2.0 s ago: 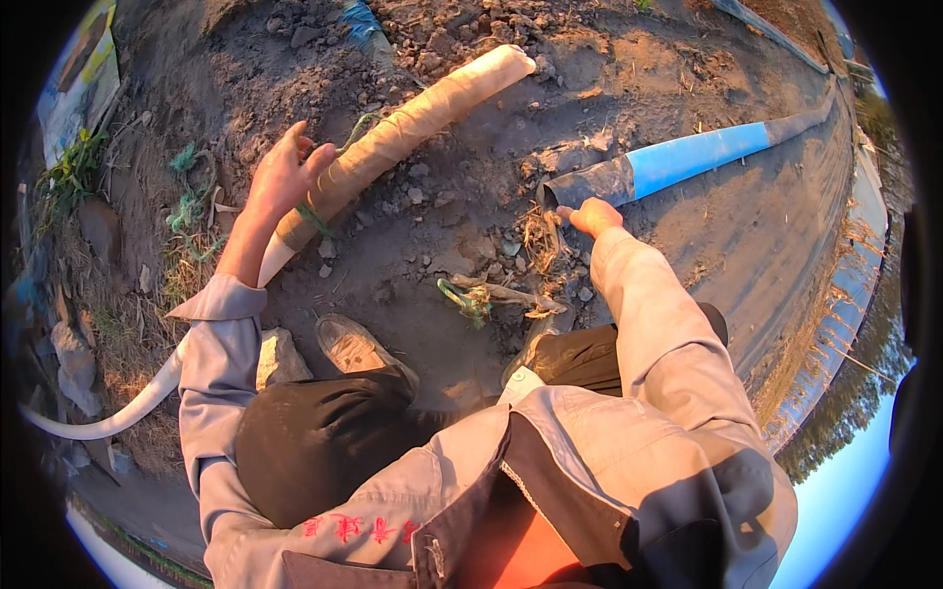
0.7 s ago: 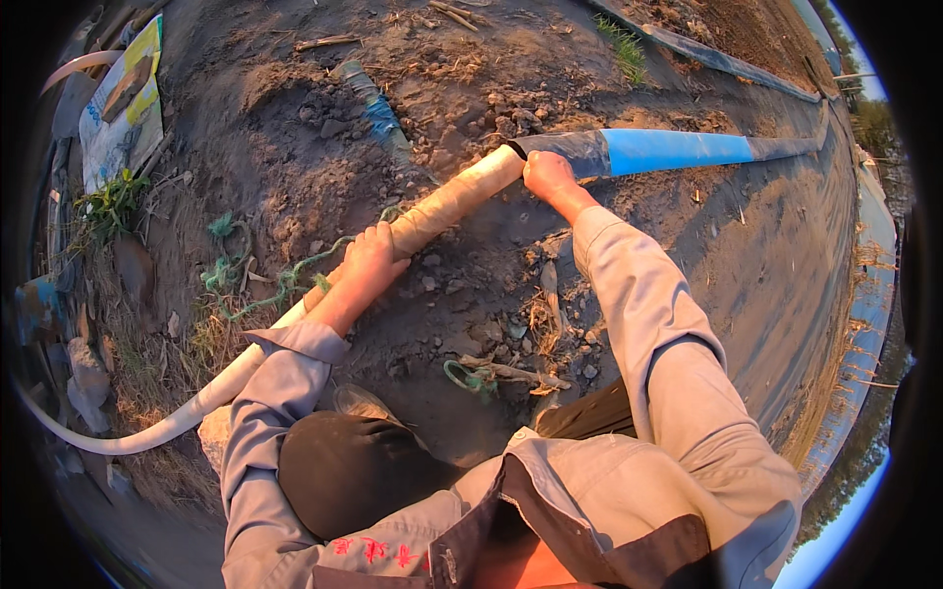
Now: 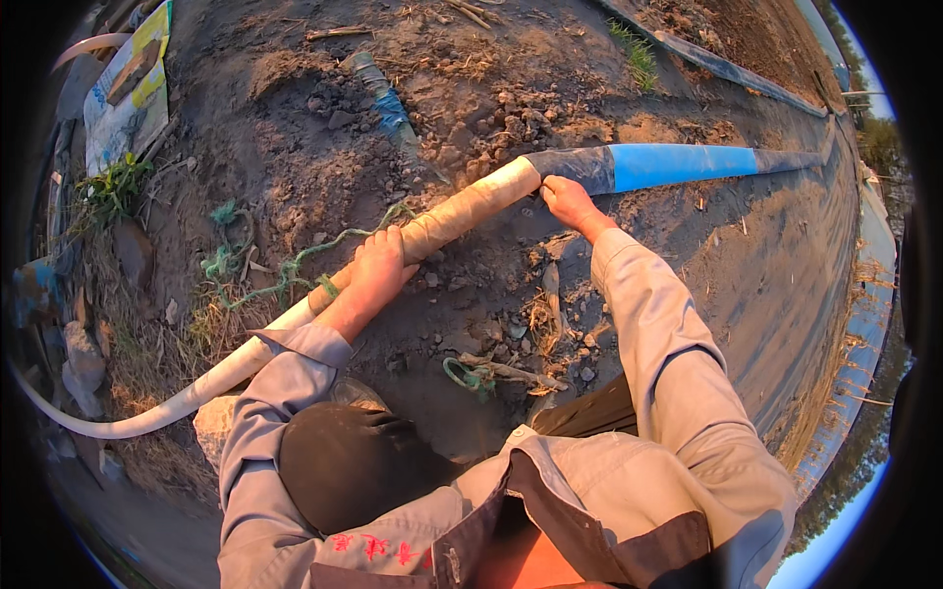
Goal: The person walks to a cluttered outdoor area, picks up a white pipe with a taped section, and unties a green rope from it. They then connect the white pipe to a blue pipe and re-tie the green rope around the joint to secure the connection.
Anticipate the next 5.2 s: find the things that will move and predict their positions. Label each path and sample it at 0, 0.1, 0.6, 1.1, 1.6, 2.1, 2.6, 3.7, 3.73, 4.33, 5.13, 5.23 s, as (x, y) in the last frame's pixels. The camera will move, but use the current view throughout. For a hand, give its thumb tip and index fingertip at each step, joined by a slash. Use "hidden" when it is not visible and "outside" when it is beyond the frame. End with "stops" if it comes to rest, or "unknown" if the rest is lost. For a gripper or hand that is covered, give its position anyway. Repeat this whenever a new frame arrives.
white pipe with taped end: (309, 308) (310, 306) (306, 307) (306, 307) (328, 320) (307, 319) (310, 327) (314, 321) (315, 321) (309, 318) (303, 333) (300, 334)
blue hose with black cuff: (675, 163) (671, 163) (674, 161) (676, 166) (675, 172) (666, 155) (644, 148) (624, 154) (621, 154) (616, 148) (607, 158) (602, 159)
left hand: (412, 269)/(393, 230) (411, 269)/(394, 229) (409, 268)/(390, 228) (409, 272)/(391, 232) (400, 284)/(390, 241) (405, 279)/(385, 237) (411, 282)/(395, 247) (468, 242)/(456, 194) (468, 242)/(456, 194) (465, 248)/(443, 191) (443, 273)/(428, 222) (439, 276)/(426, 223)
right hand: (544, 184)/(548, 187) (555, 185)/(556, 195) (575, 177)/(569, 176) (568, 187)/(566, 187) (623, 183)/(602, 177) (638, 152)/(624, 162) (616, 151)/(608, 149) (603, 185)/(564, 156) (606, 188)/(564, 153) (585, 184)/(545, 150) (570, 198)/(537, 167) (566, 205)/(529, 169)

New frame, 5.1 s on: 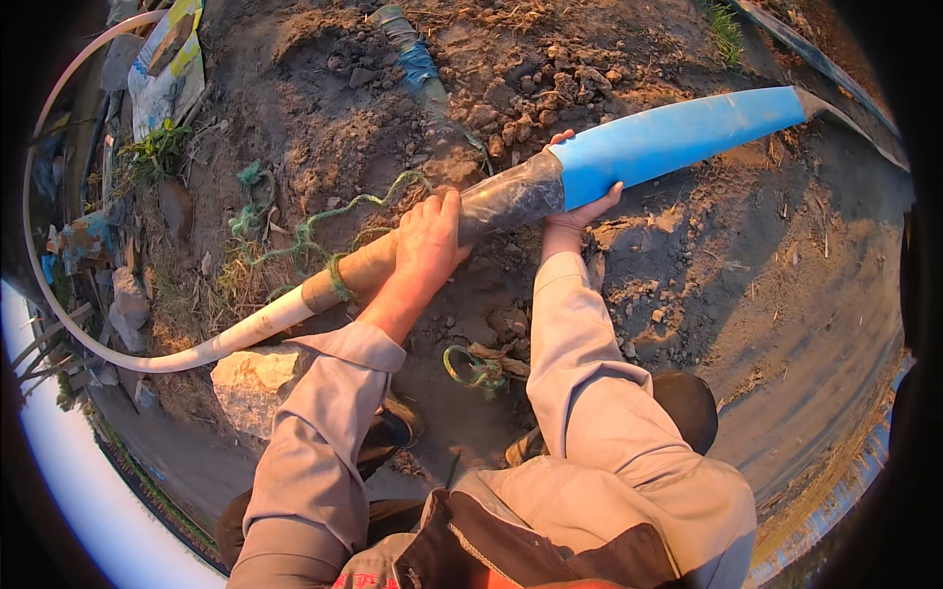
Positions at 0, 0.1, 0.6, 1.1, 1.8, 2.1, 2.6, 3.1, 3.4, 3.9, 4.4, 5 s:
white pipe with taped end: (302, 300) (299, 302) (275, 317) (265, 325) (268, 317) (258, 320) (258, 322) (271, 317) (267, 319) (285, 313) (295, 298) (295, 298)
blue hose with black cuff: (675, 134) (665, 134) (604, 165) (579, 173) (631, 122) (706, 129) (680, 133) (577, 149) (588, 144) (603, 177) stops
wooden stick: (504, 362) (504, 362) (504, 362) (504, 362) (504, 362) (504, 362) (504, 362) (504, 362) (504, 362) (504, 362) (485, 379) (422, 328)
knotted green rope loop: (474, 368) (474, 368) (474, 368) (474, 368) (474, 368) (474, 368) (474, 368) (474, 368) (474, 368) (474, 368) (468, 375) (424, 313)
left hand: (464, 250)/(451, 191) (460, 253)/(448, 192) (373, 295)/(355, 237) (330, 310)/(318, 274) (341, 304)/(328, 272) (335, 301)/(321, 270) (336, 303)/(323, 267) (342, 303)/(328, 271) (340, 302)/(325, 266) (322, 296)/(314, 262) (377, 231)/(376, 227) (412, 282)/(415, 277)
right hand: (625, 178)/(589, 135) (618, 186)/(578, 137) (582, 195)/(539, 150) (611, 190)/(567, 139) (570, 185)/(539, 155) (568, 160)/(559, 163) (632, 166)/(589, 128) (599, 185)/(586, 138) (591, 163)/(563, 147) (560, 204)/(560, 208) (506, 379)/(518, 351) (495, 285)/(499, 263)

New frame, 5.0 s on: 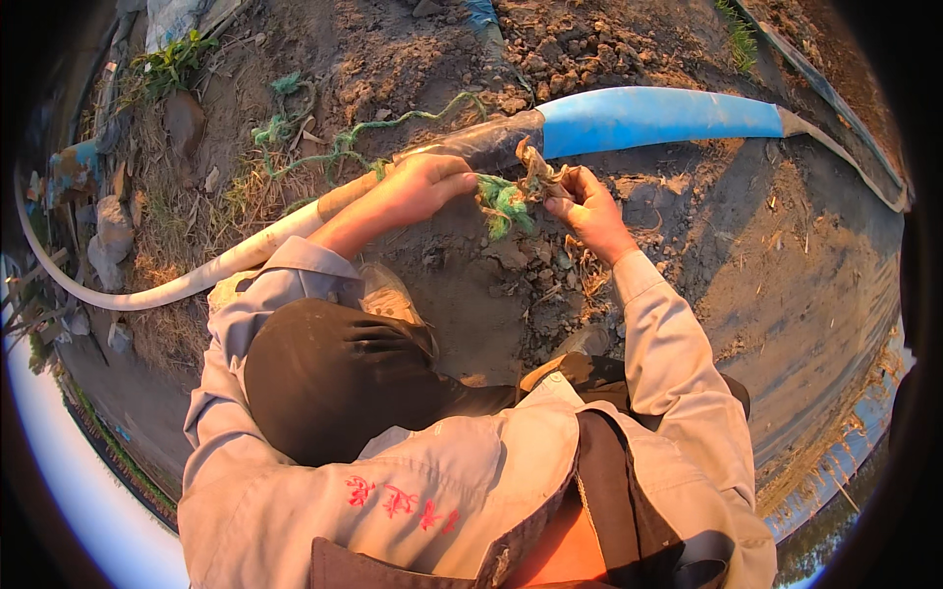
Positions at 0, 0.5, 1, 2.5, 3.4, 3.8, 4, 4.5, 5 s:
wooden stick: (551, 184) (541, 210) (509, 185) (555, 138) (618, 153) (576, 202) (622, 180) (632, 170) (580, 185)
knotted green rope loop: (504, 203) (493, 170) (461, 198) (398, 110) (437, 213) (466, 268) (447, 214) (551, 175) (436, 290)
left hand: (475, 186)/(471, 186) (515, 186)/(495, 118) (467, 161)/(481, 158) (328, 54)/(362, 67) (510, 170)/(518, 169) (510, 190)/(517, 167) (497, 165)/(506, 164) (464, 156)/(459, 145) (517, 224)/(516, 205)
right hand: (545, 202)/(549, 184) (517, 174)/(531, 158) (512, 198)/(512, 177) (548, 143)/(557, 121) (583, 166)/(582, 144) (580, 210)/(582, 209) (591, 189)/(603, 168) (633, 178)/(643, 167) (586, 183)/(591, 164)

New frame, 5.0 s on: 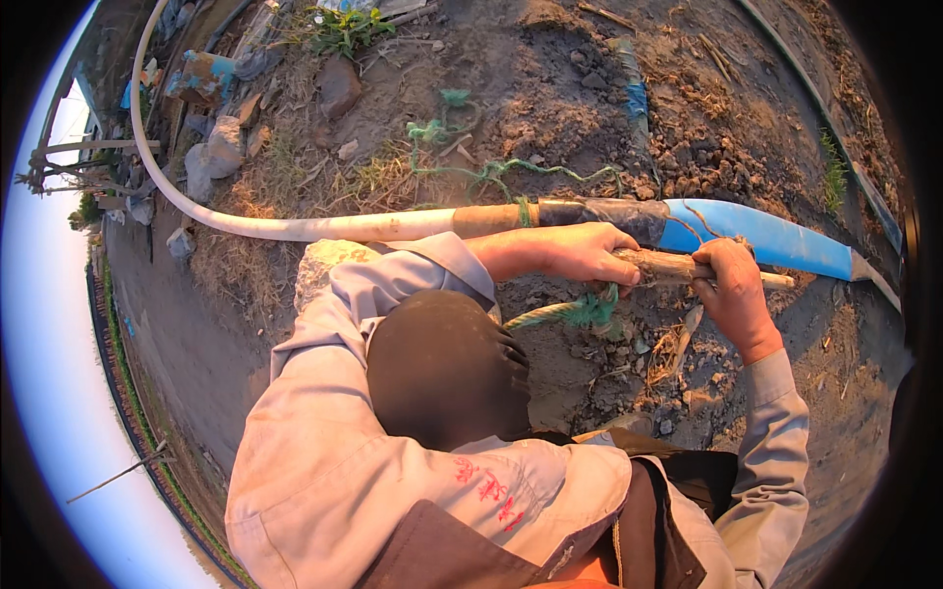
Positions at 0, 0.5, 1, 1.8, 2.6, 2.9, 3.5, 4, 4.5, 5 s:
wooden stick: (695, 269) (745, 253) (769, 278) (712, 239) (689, 246) (679, 242) (660, 231) (643, 247) (663, 269) (648, 291)
knotted green rope loop: (578, 309) (486, 243) (352, 183) stops
frayed green rope loop tangled with dry grass: (441, 119) (441, 119) (448, 111) (602, 175) (619, 242) (630, 249) (621, 235) (628, 284) (627, 289) (605, 295)
left hand: (640, 285)/(636, 274) (511, 200)/(514, 196) (440, 145)/(446, 117) (582, 146)/(598, 136) (623, 209)/(627, 203) (632, 233)/(645, 217) (627, 246)/(606, 240) (615, 273)/(618, 260) (615, 275)/(614, 262) (587, 291)/(574, 300)
right hand: (697, 271)/(706, 255) (754, 276)/(765, 271) (773, 306)/(779, 305) (692, 217)/(681, 219) (665, 238)/(658, 229) (648, 244)/(649, 235) (635, 236)/(641, 219) (642, 280)/(637, 250) (646, 268)/(645, 262) (629, 283)/(623, 278)

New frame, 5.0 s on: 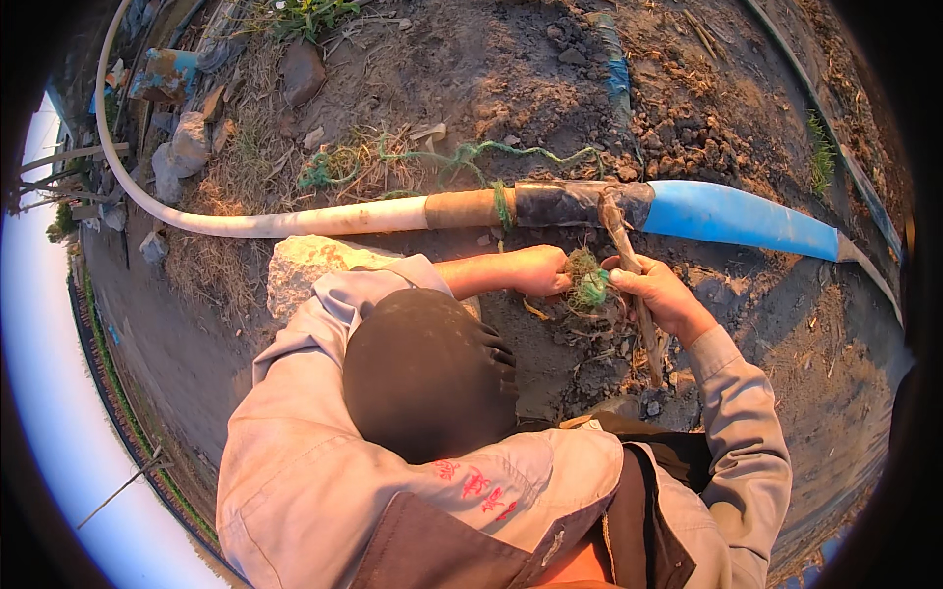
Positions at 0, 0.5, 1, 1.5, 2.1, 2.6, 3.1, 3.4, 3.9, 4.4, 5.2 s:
wooden stick: (634, 280) (648, 268) (624, 253) (641, 265) (645, 249) (629, 258) (630, 265) (632, 264) (706, 280) (805, 299) hidden
frayed green rope loop tangled with dry grass: (588, 283) (574, 234) (592, 236) (604, 232) (612, 239) (589, 240) (589, 242) (588, 234) (503, 142) (664, 250) hidden
left hand: (569, 280)/(555, 289) (571, 246)/(575, 257) (589, 263)/(588, 263) (575, 238)/(583, 234) (587, 262)/(591, 256) (568, 264)/(570, 256) (567, 263)/(567, 257) (566, 254)/(569, 247) (481, 132)/(490, 112) (615, 255)/(598, 220) unknown
right hand: (614, 273)/(607, 266) (626, 253)/(629, 252) (597, 252)/(596, 249) (621, 243)/(618, 237) (625, 251)/(619, 239) (603, 255)/(602, 249) (601, 255)/(600, 249) (603, 245)/(604, 240) (696, 258)/(691, 262) (779, 296)/(777, 294) unknown

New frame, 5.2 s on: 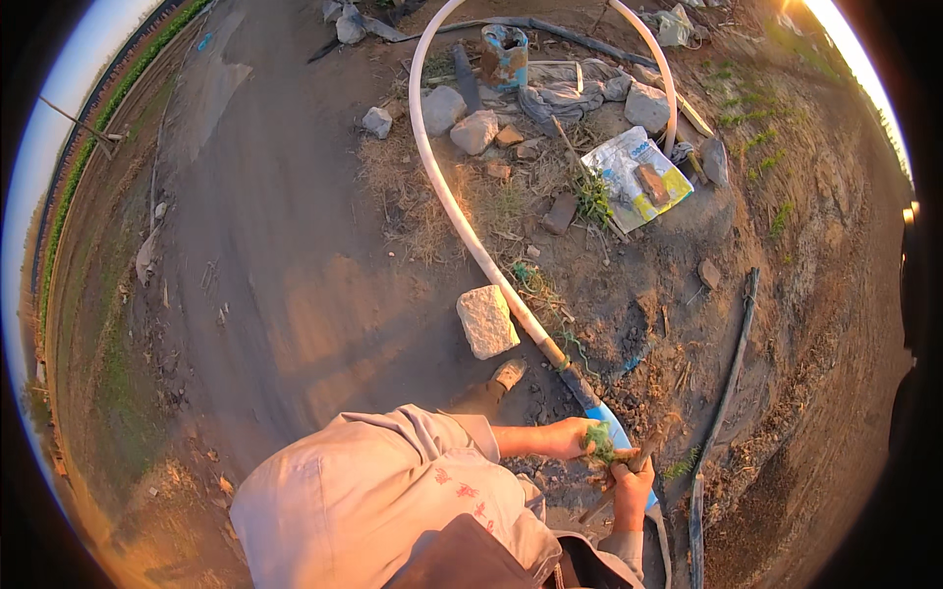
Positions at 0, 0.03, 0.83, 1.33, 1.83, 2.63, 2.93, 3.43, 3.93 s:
wooden stick: (631, 468) (622, 476) (579, 561) (602, 569) (586, 566) (559, 561) (569, 558) (567, 571) (553, 567)
frayed green rope loop tangled with dry grass: (600, 442) (597, 445) (539, 539) (560, 520) (567, 513) (557, 515) (555, 523) (551, 528) (531, 527)
left hand: (602, 441)/(609, 439) (595, 444)/(603, 442) (528, 545)/(524, 534) (572, 489)/(570, 488) (561, 489)/(558, 503) (564, 477)/(558, 494) (548, 513)/(545, 514) (520, 513)/(530, 505) (497, 523)/(512, 515)
right hand: (618, 461)/(623, 453) (615, 465)/(620, 457) (559, 558)/(567, 556) (601, 552)/(599, 551) (586, 555)/(599, 539) (553, 557)/(559, 542) (557, 549)/(565, 539) (557, 560)/(561, 554) (545, 556)/(550, 551)

